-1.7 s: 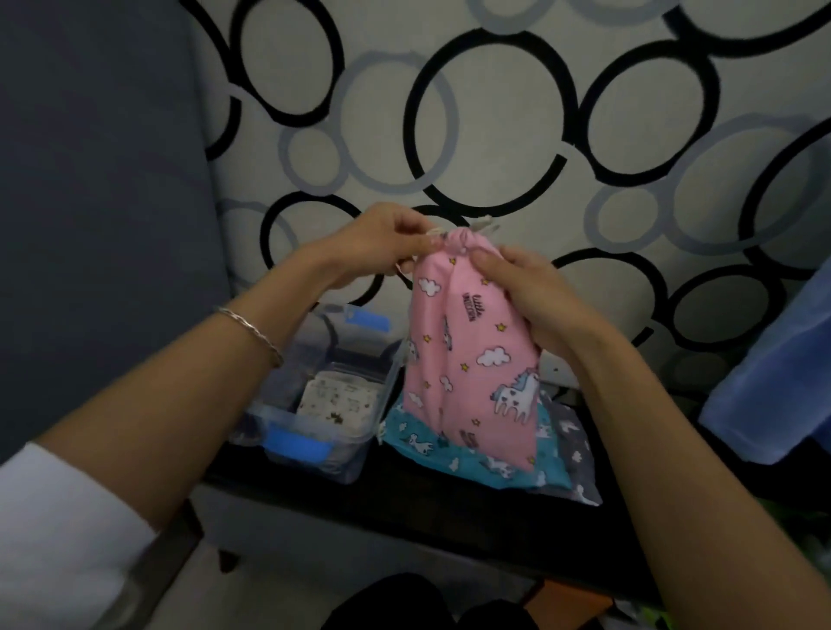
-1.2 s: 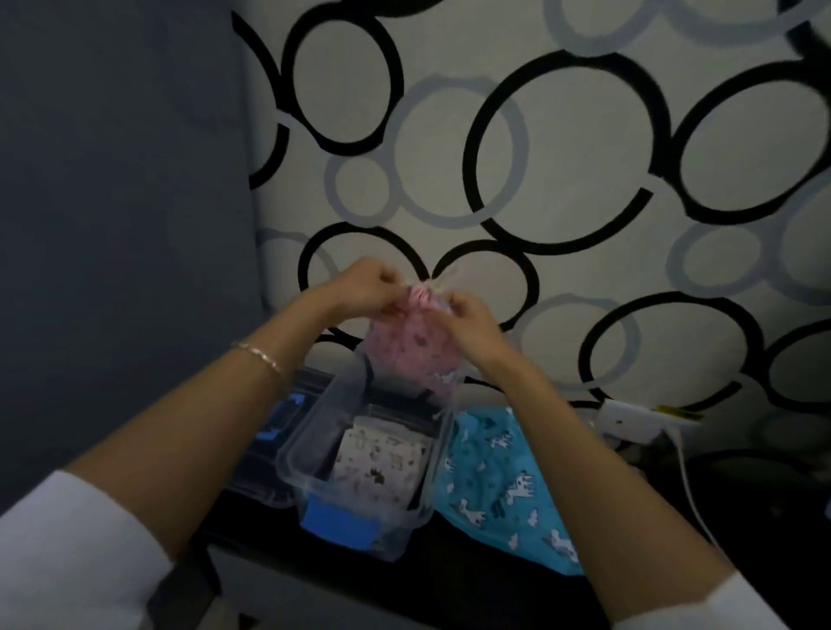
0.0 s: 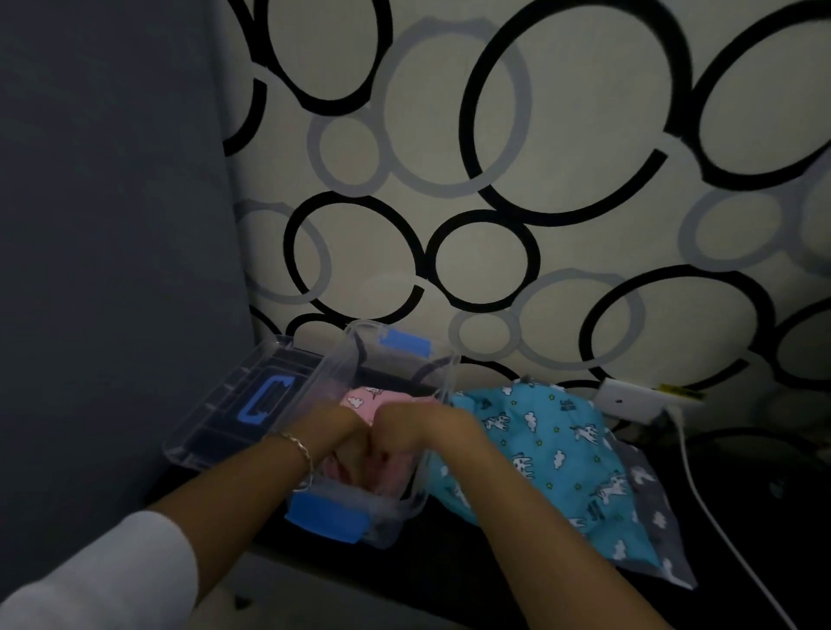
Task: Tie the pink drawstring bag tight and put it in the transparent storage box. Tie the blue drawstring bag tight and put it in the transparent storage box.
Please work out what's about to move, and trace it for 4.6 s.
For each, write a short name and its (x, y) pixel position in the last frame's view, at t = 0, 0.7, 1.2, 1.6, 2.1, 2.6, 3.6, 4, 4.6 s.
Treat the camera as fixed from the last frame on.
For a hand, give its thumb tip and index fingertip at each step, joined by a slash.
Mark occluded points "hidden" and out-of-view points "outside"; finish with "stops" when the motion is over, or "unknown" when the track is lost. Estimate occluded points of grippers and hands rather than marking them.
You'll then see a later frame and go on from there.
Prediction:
pink unicorn drawstring bag: (377, 435) (517, 493) stops
blue unicorn drawstring bag: (552, 468) (571, 476) (696, 435) (725, 438) (649, 488) (640, 492) (649, 526) (628, 513) (622, 512)
left hand: (364, 485)/(357, 480) (497, 421)/(508, 421) (532, 403)/(490, 337) (626, 327)/(635, 349) (541, 358)/(538, 381) (462, 300)/(479, 314) (708, 282)/(705, 288) (566, 307)/(564, 317) (633, 379)/(586, 379)
right hand: (375, 455)/(370, 451) (428, 520)/(430, 491) (677, 353)/(666, 359) (830, 311)/outside (786, 376)/(739, 377) (825, 400)/(819, 430) (729, 323)/(676, 327) (628, 384)/(607, 395) (627, 386)/(615, 394)

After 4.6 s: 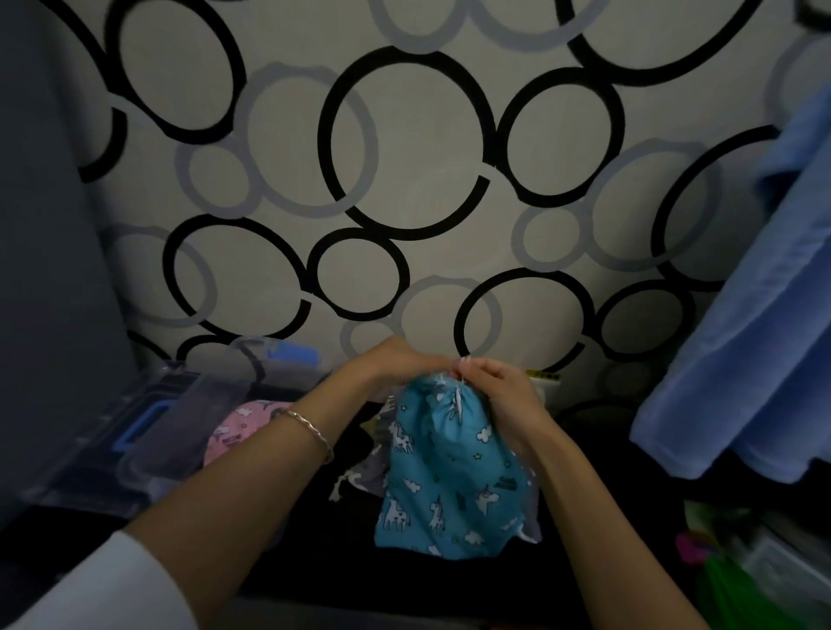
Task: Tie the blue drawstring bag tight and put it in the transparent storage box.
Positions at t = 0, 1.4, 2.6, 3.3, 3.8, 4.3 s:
left hand: (461, 361)/(435, 367) (466, 373)/(460, 379) (454, 382)/(448, 386) (437, 371)/(438, 372) (459, 362)/(458, 365) (469, 363)/(469, 379)
right hand: (457, 367)/(450, 376) (462, 380)/(456, 390) (458, 361)/(451, 363) (545, 331)/(547, 345) (566, 333)/(572, 352) (499, 331)/(492, 340)

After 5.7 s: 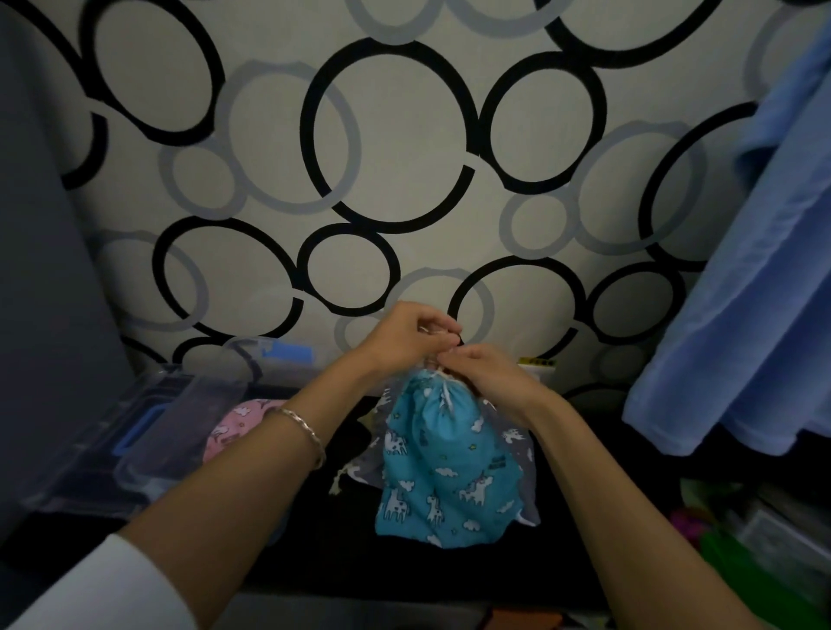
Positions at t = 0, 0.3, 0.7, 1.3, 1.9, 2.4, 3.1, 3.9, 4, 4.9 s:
left hand: (455, 341)/(464, 327) (450, 361)/(446, 345) (421, 342)/(420, 337) (424, 358)/(440, 354) (445, 371)/(448, 373) (453, 370)/(445, 381) (455, 368)/(454, 372) (445, 362)/(449, 375) (447, 364)/(450, 377) (441, 360)/(444, 360)
right hand: (432, 353)/(435, 381) (447, 344)/(441, 378) (456, 347)/(450, 374) (444, 349)/(430, 369) (445, 357)/(444, 359) (449, 380)/(455, 359) (453, 364)/(444, 378) (440, 369)/(445, 365) (446, 364)/(449, 367) (491, 374)/(505, 385)

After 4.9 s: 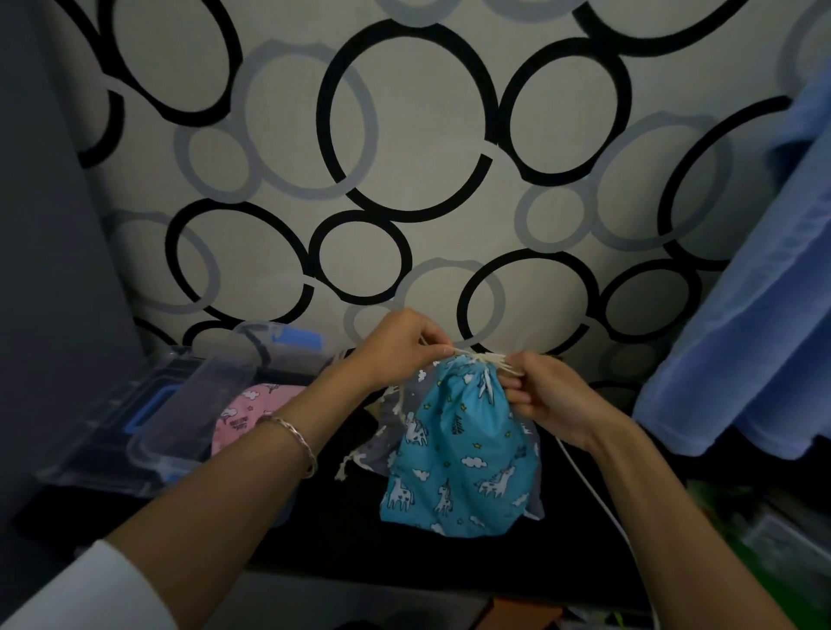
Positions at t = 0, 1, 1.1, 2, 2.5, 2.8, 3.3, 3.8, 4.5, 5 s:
blue unicorn drawstring bag: (461, 452) (462, 462) (461, 462) (458, 465) (459, 462) (458, 464) (460, 458) (459, 459) (459, 456) (443, 421)
left hand: (453, 351)/(456, 351) (469, 360)/(474, 361) (467, 363)/(473, 364) (481, 346)/(470, 361) (475, 367)/(467, 381) (472, 365)/(453, 383) (486, 358)/(478, 373) (479, 355)/(468, 371) (443, 380)/(446, 365) (428, 334)/(424, 346)
right hand: (503, 366)/(517, 378) (457, 380)/(473, 393) (460, 369)/(469, 382) (465, 374)/(459, 374) (466, 369)/(460, 361) (471, 370)/(466, 381) (486, 356)/(503, 347) (476, 342)/(474, 363) (505, 364)/(500, 375) (463, 395)/(453, 388)

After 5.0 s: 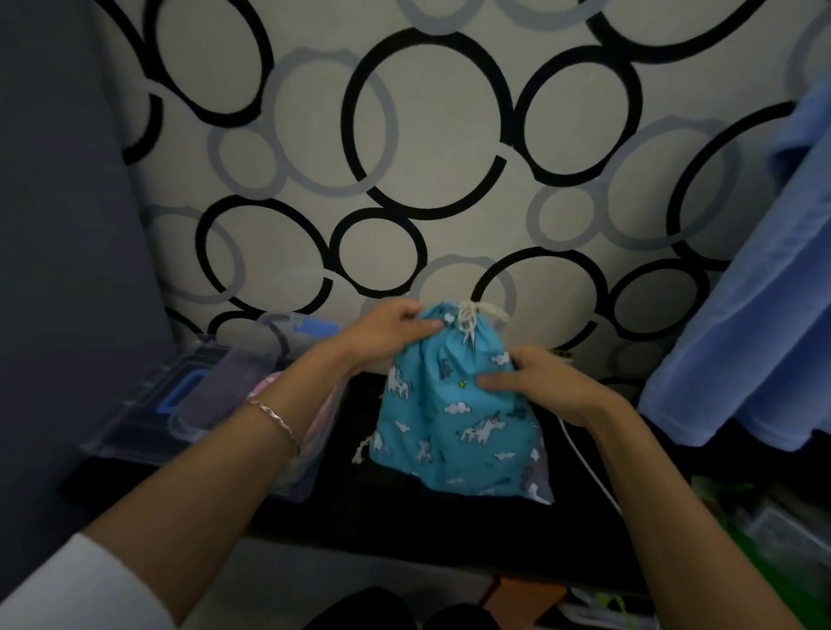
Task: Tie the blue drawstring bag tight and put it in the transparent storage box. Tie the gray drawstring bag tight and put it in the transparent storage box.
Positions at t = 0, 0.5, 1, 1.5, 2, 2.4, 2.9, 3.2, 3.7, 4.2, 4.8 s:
blue unicorn drawstring bag: (454, 405) (308, 295) (252, 246) (232, 290) (242, 386) (262, 366) (273, 373) (285, 373) (310, 374) stops
gray unicorn drawstring bag: (538, 478) (538, 478) (538, 478) (538, 478) (538, 478) (538, 478) (538, 478) (538, 478) (538, 478) (487, 404) (490, 407)
left hand: (443, 323)/(439, 335) (319, 143)/(329, 167) (291, 185)/(293, 205) (262, 280)/(269, 285) (286, 405)/(285, 409) (287, 414)/(292, 398) unknown
right hand: (475, 380)/(465, 375) (364, 208)/(354, 204) (333, 239)/(327, 238) (307, 320)/(300, 313) (303, 373)/(305, 371) (307, 350)/(304, 337) (287, 403)/(290, 376) (361, 334)/(359, 302) (375, 465)/(367, 435) (414, 417)/(410, 419) (419, 409)/(410, 413)

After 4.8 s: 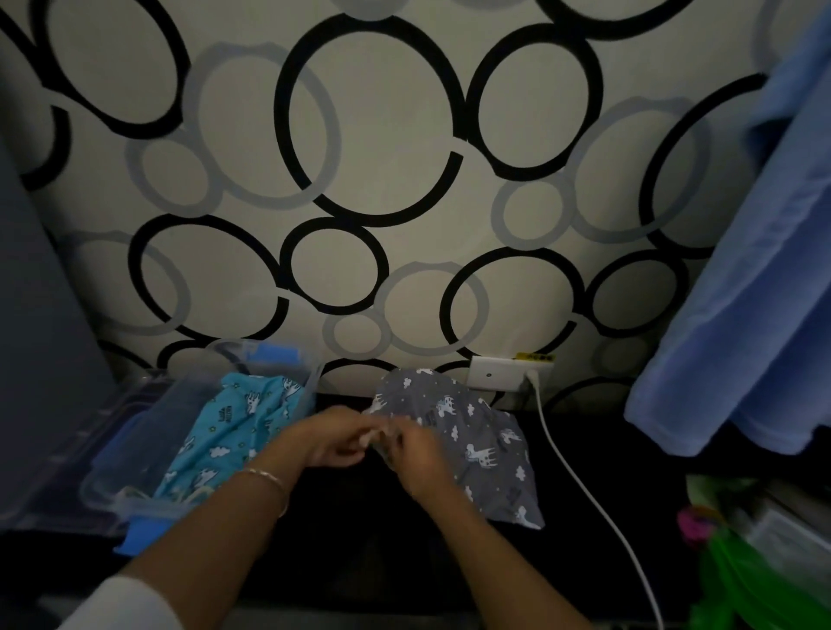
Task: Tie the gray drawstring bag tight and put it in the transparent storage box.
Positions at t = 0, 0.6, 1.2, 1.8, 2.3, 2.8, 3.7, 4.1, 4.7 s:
gray unicorn drawstring bag: (457, 442) (470, 413) (413, 430) (379, 477) (382, 476) (392, 488) (380, 472) stops
left hand: (387, 429)/(382, 435) (408, 372)/(410, 385) (294, 281)/(282, 296) (490, 306)/(502, 312) (422, 285)/(431, 292) (370, 261)/(382, 270) (435, 351)/(429, 372) (432, 354)/(422, 368) (432, 350)/(434, 366)
right hand: (390, 437)/(381, 442) (503, 302)/(504, 319) (597, 301)/(592, 325) (496, 210)/(470, 256) (436, 358)/(419, 372) (433, 347)/(421, 362) (425, 350)/(440, 354) (427, 361)/(422, 356) (429, 369)/(439, 351)

